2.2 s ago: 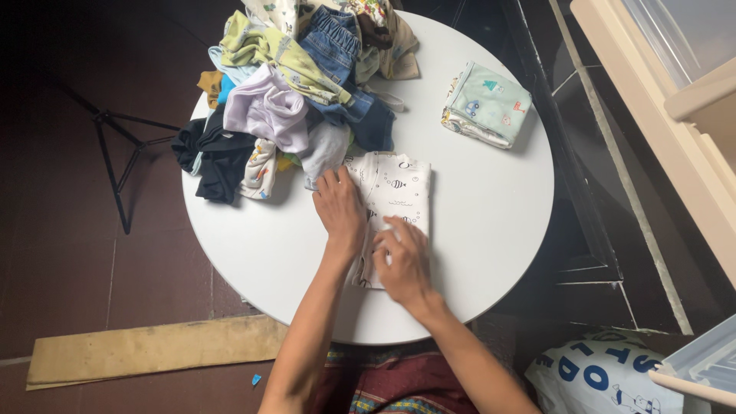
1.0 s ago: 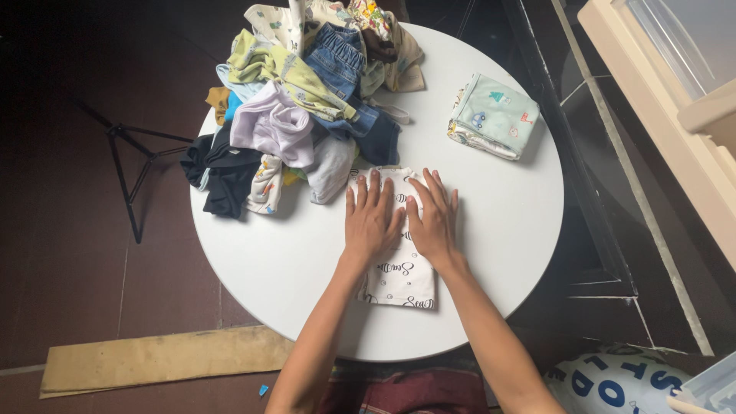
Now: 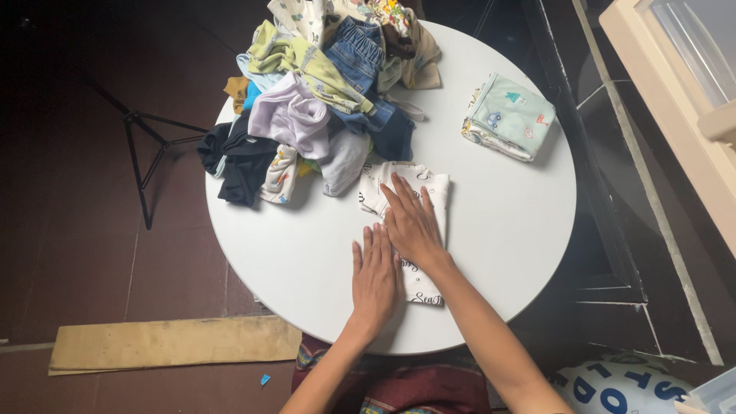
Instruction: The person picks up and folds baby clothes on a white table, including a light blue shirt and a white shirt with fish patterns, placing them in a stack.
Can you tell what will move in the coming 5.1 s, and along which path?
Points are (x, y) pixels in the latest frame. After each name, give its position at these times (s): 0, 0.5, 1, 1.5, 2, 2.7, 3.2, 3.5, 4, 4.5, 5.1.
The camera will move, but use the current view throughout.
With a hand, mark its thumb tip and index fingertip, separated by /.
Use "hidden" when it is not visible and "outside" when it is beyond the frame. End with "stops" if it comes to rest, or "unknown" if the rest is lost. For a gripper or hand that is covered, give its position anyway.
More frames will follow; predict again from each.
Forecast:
white baby shirt with fish pattern: (408, 233) (422, 228) (426, 228) (427, 229) (427, 229) (426, 225) (427, 225) (427, 225) (428, 223) (432, 223) (434, 224)
left hand: (394, 257)/(381, 228) (408, 258)/(399, 223) (413, 260)/(401, 227) (429, 269)/(399, 227) (428, 270)/(399, 228) (427, 266)/(399, 224) (391, 211)/(372, 198) (391, 192)/(377, 195) (393, 188)/(386, 181) (410, 191)/(416, 168) (417, 212)/(412, 184)
right hand: (389, 212)/(385, 185) (407, 207)/(402, 181) (409, 207)/(399, 182) (405, 206)/(399, 183) (402, 208)/(399, 183) (400, 205)/(400, 175) (400, 204)/(404, 170) (400, 207)/(414, 165) (414, 204)/(412, 166) (418, 198)/(429, 156) (430, 199)/(420, 170)

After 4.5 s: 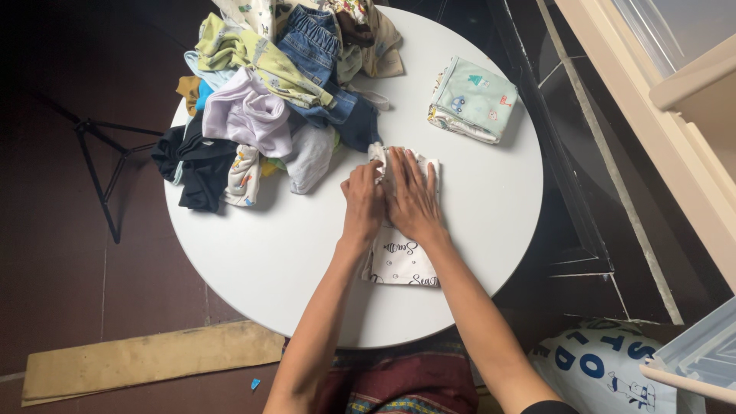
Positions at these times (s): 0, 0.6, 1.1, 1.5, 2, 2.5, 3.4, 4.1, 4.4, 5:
left hand: (378, 187)/(381, 163) (386, 207)/(379, 179) (391, 215)/(387, 189) (402, 223)/(391, 190) (404, 224)/(390, 190) (404, 223)/(392, 188) (389, 287)/(389, 256) (379, 290)/(383, 274) (380, 287)/(382, 275) (389, 282)/(392, 268)
right hand: (387, 192)/(393, 150) (400, 192)/(387, 163) (399, 189)/(388, 161) (381, 191)/(372, 161) (383, 182)/(379, 150) (387, 182)/(380, 151) (402, 268)/(400, 239) (402, 292)/(398, 263) (406, 296)/(404, 268) (427, 279)/(421, 261)

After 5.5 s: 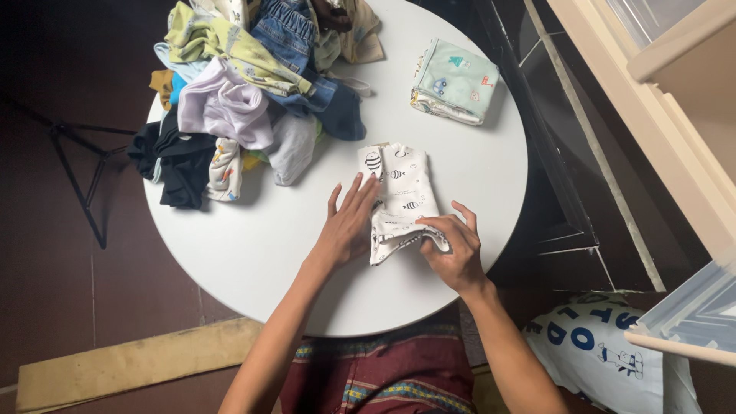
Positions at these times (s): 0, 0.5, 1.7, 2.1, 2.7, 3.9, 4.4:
white baby shirt with fish pattern: (399, 205) (401, 177) (397, 175) stops
left hand: (371, 246)/(374, 184) (382, 207)/(375, 180) (375, 159)/(368, 171) (374, 154)/(363, 171) (374, 154)/(357, 144) (393, 182)/(389, 154) (390, 185)/(383, 159)
right hand: (414, 242)/(424, 222) (423, 172)/(432, 159) (414, 147)/(421, 144) (409, 147)/(421, 153) (413, 161)/(414, 147) (403, 180)/(412, 147) (407, 183)/(413, 152)

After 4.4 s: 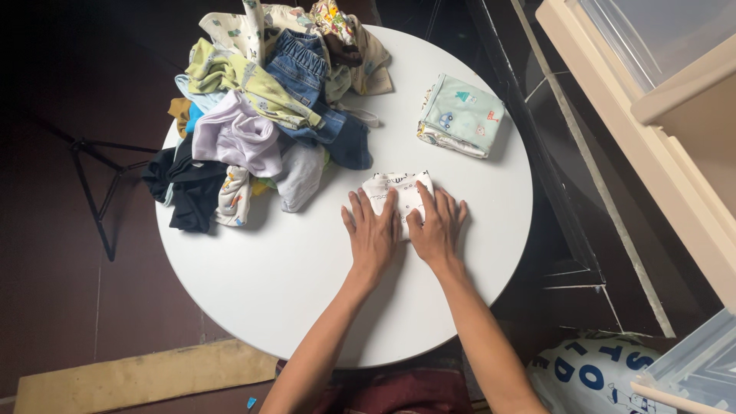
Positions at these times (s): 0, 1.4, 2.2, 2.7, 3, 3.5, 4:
white baby shirt with fish pattern: (399, 205) (467, 125) (467, 108) (468, 107) (469, 106) (466, 111) (465, 118)
left hand: (396, 215)/(390, 188) (450, 124)/(462, 98) (456, 100)/(462, 83) (458, 99)/(463, 82) (456, 98)/(466, 79) (464, 108)/(473, 83) (461, 113)/(468, 89)
right hand: (413, 213)/(420, 183) (477, 140)/(497, 110) (477, 118)/(494, 102) (481, 115)/(494, 103) (486, 115)/(496, 103) (477, 114)/(495, 93) (472, 125)/(489, 108)

